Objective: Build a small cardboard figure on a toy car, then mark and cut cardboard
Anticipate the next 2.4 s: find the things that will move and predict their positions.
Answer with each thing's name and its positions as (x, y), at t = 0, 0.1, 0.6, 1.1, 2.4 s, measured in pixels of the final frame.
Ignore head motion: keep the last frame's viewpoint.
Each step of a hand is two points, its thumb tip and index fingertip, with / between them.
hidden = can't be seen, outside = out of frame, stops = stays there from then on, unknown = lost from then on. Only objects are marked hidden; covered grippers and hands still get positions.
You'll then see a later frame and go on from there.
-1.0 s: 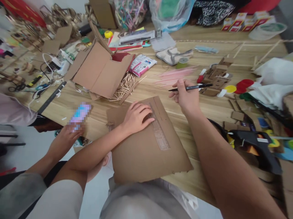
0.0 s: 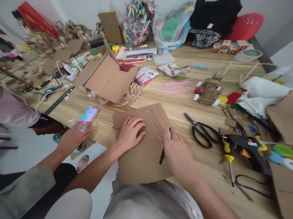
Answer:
clear plastic ruler: (155, 125) (155, 126) (159, 126) (168, 105) (150, 91)
black marker pen: (164, 149) (165, 147) (171, 154) (187, 126) (182, 117)
left hand: (143, 130)/(145, 126) (143, 130)/(145, 126) (142, 130)/(145, 127) (140, 127)/(143, 127) (137, 127)/(133, 134)
right hand: (166, 141)/(160, 141) (168, 140)/(162, 140) (177, 145)/(169, 147) (174, 118)/(179, 119) (192, 117)/(178, 111)

